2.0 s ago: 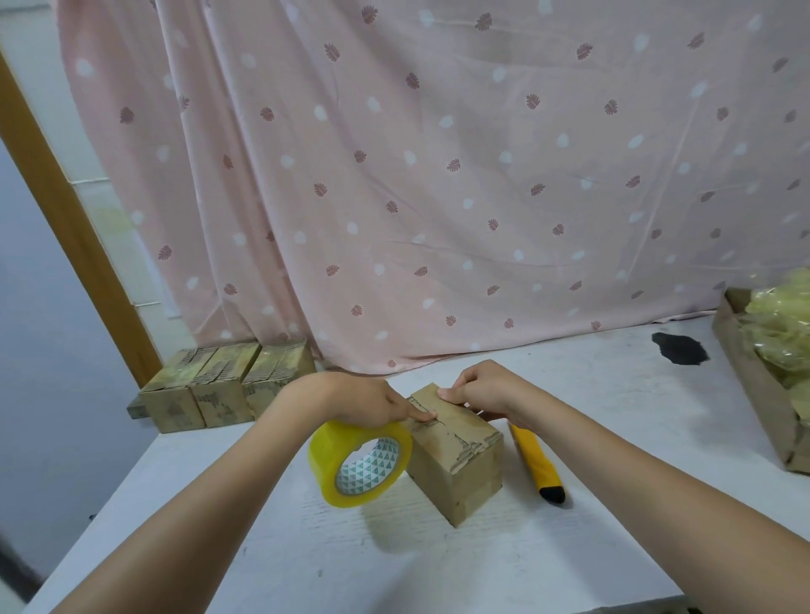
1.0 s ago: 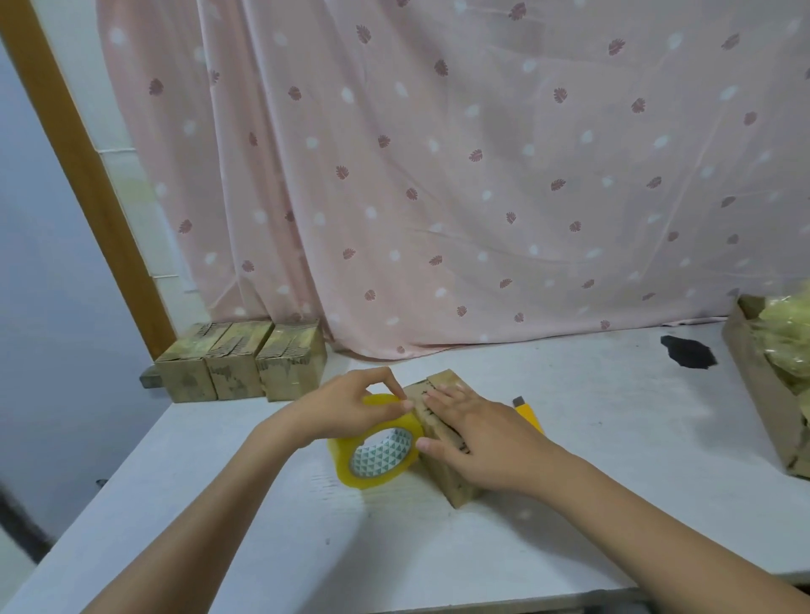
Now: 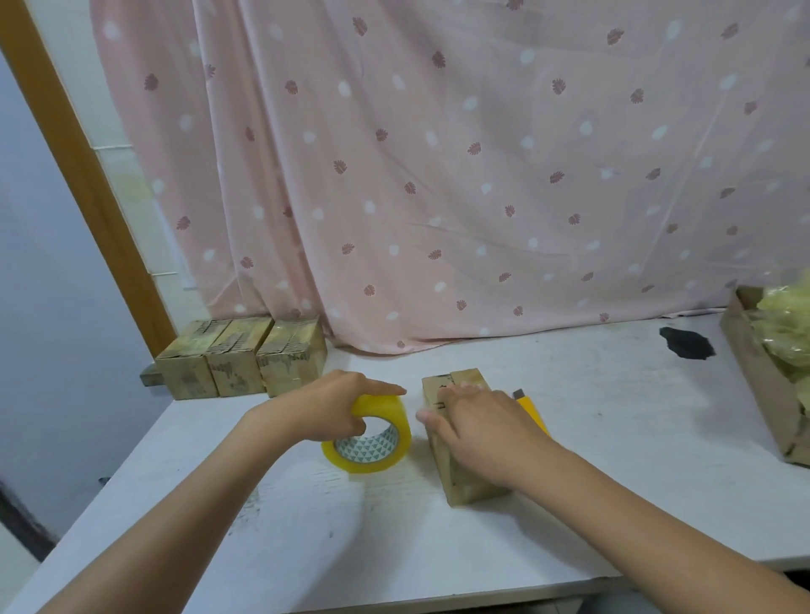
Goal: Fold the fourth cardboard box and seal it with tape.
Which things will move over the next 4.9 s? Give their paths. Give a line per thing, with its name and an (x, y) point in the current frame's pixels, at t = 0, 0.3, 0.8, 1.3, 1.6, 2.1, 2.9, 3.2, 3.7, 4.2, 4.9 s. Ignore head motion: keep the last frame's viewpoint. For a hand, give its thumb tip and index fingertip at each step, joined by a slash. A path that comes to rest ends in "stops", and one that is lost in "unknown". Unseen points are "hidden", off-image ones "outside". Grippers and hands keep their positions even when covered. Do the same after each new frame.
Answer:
yellow utility knife with black end: (533, 413) (533, 413) (533, 413) (535, 436) (526, 401) (434, 387) (422, 389) (422, 389) (419, 389) (429, 379) (436, 380)
left hand: (362, 421)/(411, 387) (394, 423)/(420, 390) (404, 385)/(410, 405) (404, 391)/(410, 404) stops
right hand: (424, 408)/(449, 403) (464, 378)/(451, 381) (480, 378)/(458, 386) (513, 419)/(532, 403) (526, 385)/(529, 397) (445, 375)/(446, 387) (443, 379)/(439, 397) (442, 380)/(440, 390) (436, 375)/(441, 387) (433, 377)/(443, 386) (438, 376)/(446, 383)

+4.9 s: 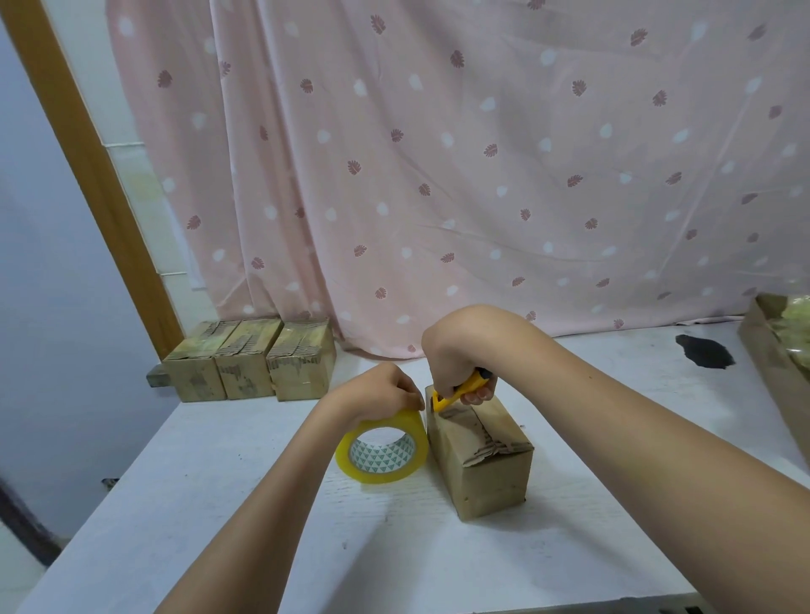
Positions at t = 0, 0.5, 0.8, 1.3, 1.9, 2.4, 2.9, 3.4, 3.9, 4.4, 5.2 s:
yellowish roll of packing tape: (382, 446) (381, 446) (383, 445) (381, 445) (379, 445) (380, 445) (378, 450) (372, 454) (369, 459) (381, 444) (385, 423)
yellow utility knife with black end: (461, 389) (453, 394) (452, 395) (472, 376) (537, 416) (551, 425) (566, 436) stops
left hand: (421, 398)/(422, 410) (422, 399)/(422, 410) (426, 400)/(425, 407) (414, 394)/(420, 404) (416, 397)/(420, 406) (421, 399)/(420, 407) (411, 399)/(415, 408) (402, 400)/(401, 408) (393, 400)/(397, 407) (407, 381)/(409, 388) (397, 417)/(389, 358)
right hand: (456, 383)/(464, 391) (453, 384)/(453, 390) (452, 386)/(453, 393) (463, 365)/(468, 376) (555, 422)/(540, 411) (442, 364)/(459, 341) (425, 403)/(451, 382) (435, 401)/(457, 382) (429, 399)/(466, 370) (419, 391)/(428, 394) (414, 376)/(422, 377)

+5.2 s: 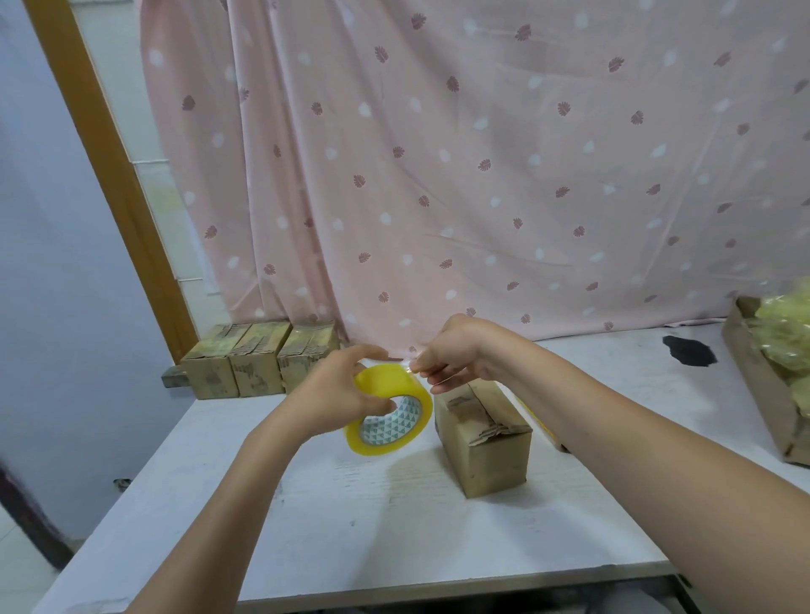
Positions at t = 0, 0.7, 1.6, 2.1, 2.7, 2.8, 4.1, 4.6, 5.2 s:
yellowish roll of packing tape: (389, 410) (397, 403) (402, 424) (402, 432) stops
left hand: (399, 405)/(392, 353) (407, 408)/(421, 351) (413, 404)/(457, 377) (411, 413)/(461, 391) (413, 414)/(462, 393) (414, 415)/(463, 392) (417, 417)/(463, 391) (419, 417)/(462, 389) (411, 423)/(442, 391)
right hand: (415, 368)/(422, 369) (465, 368)/(470, 370) (500, 378)/(505, 381) (498, 378)/(515, 387) (495, 390)/(497, 396) (496, 386)/(497, 394) (486, 393)/(496, 398) (508, 382)/(509, 397) (445, 421)/(457, 377)

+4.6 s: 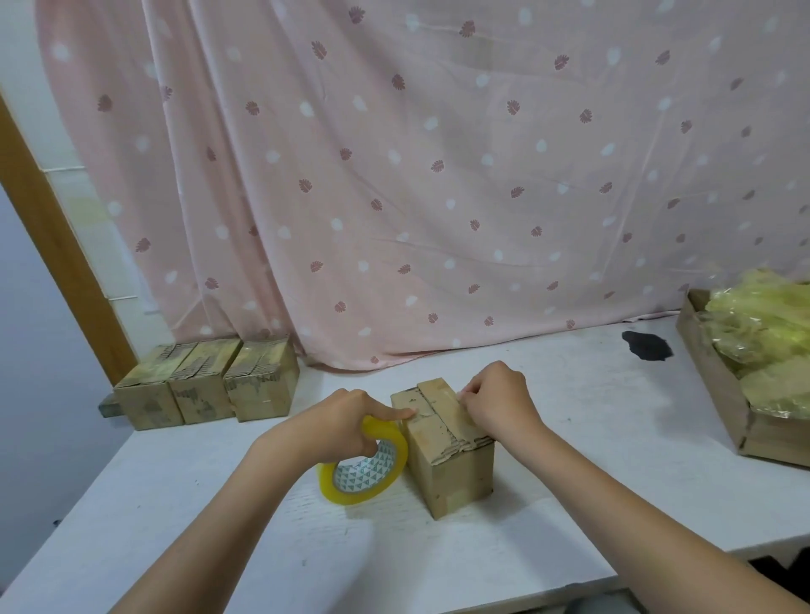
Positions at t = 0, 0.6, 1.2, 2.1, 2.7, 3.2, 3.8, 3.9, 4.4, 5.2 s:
small brown cardboard box: (443, 448) (434, 452) (431, 454) (436, 446) (424, 457) (441, 459) stops
yellowish roll of packing tape: (363, 462) (362, 458) (336, 478) (340, 456) (322, 473) (353, 468) (343, 477) (342, 477) (339, 473) (311, 486)
left hand: (375, 437)/(420, 404) (366, 445)/(398, 408) (353, 447)/(400, 410) (338, 443)/(374, 409) (325, 457)/(391, 422) (357, 449)/(416, 409) (343, 458)/(399, 414) (344, 458)/(400, 414) (347, 458)/(397, 413) (324, 468)/(362, 432)
right hand: (469, 392)/(470, 408) (400, 443)/(413, 391) (407, 421)/(412, 404) (402, 410)/(440, 388) (416, 414)/(437, 421) (411, 406)/(446, 395) (426, 416)/(455, 421) (425, 416)/(454, 420) (400, 414)/(428, 402) (387, 428)/(427, 412)

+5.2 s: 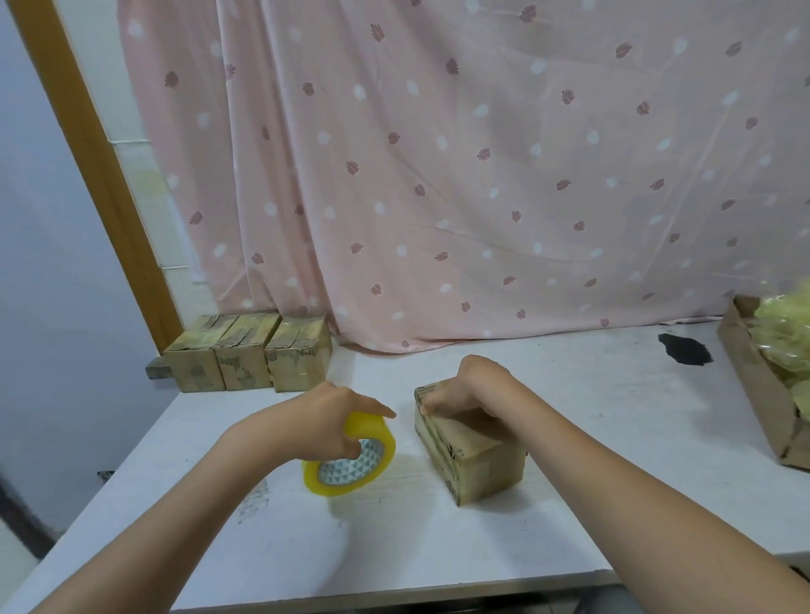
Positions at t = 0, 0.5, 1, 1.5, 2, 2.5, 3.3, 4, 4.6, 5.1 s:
small brown cardboard box: (470, 442) (461, 441) (466, 440) (467, 441) (458, 445) (454, 447) (457, 453) (464, 451) (457, 449) (464, 444)
yellowish roll of packing tape: (349, 454) (361, 445) (366, 433) (367, 438) (365, 431) (347, 448) (364, 450) (360, 450) (349, 446) (366, 441)
left hand: (362, 439)/(399, 409) (358, 432)/(412, 397) (377, 417)/(430, 390) (381, 420)/(434, 396) (368, 407)/(414, 381) (359, 426)/(417, 398) (366, 441)/(412, 391) (363, 436)/(410, 404) (349, 421)/(419, 386) (372, 406)/(442, 390)
right hand: (423, 407)/(461, 396) (432, 389)/(462, 401) (446, 389)/(467, 407) (430, 401)/(465, 402) (441, 399)/(469, 412) (447, 412)/(467, 424) (409, 404)/(448, 402) (426, 410)/(456, 408) (433, 402)/(453, 403) (444, 390)/(460, 402)

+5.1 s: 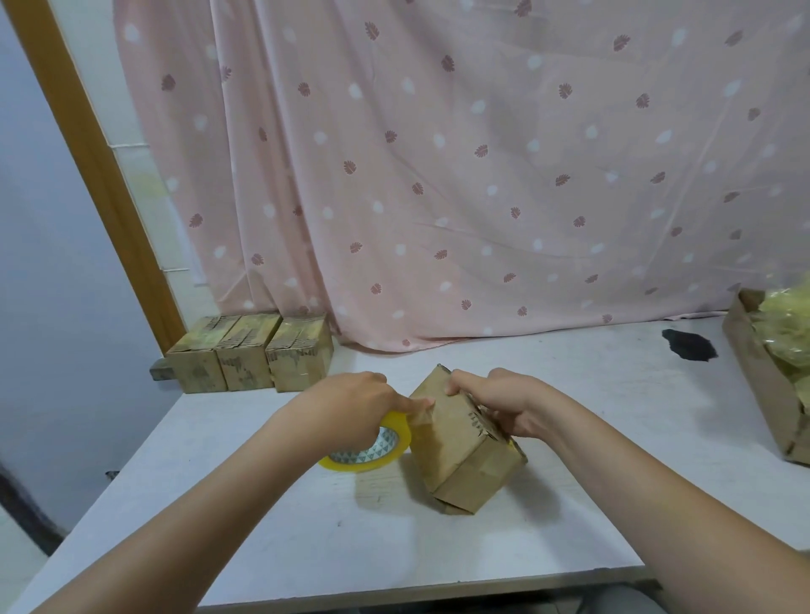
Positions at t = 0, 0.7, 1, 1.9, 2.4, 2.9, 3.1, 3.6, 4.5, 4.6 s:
small brown cardboard box: (463, 442) (461, 444) (451, 450) (450, 461) (459, 450) (462, 446) (465, 446) (481, 445) stops
yellowish roll of packing tape: (364, 439) (361, 427) (343, 451) (346, 462) (363, 445) (345, 456) (360, 459) (390, 448) (377, 458) (377, 458)
left hand: (370, 405)/(440, 388) (352, 421)/(402, 379) (339, 442)/(401, 404) (352, 444)/(407, 407) (352, 445)/(396, 400) (344, 444)/(411, 403) (360, 445)/(427, 406) (394, 438)/(457, 398) (388, 446)/(440, 413) (390, 446)/(439, 410)
right hand: (442, 388)/(459, 400) (439, 403)/(457, 407) (438, 408)/(452, 417) (391, 415)/(438, 398) (415, 407)/(452, 393) (436, 398)/(463, 403) (447, 398)/(464, 416) (442, 407)/(477, 414) (452, 407)/(481, 388) (431, 411)/(471, 388)

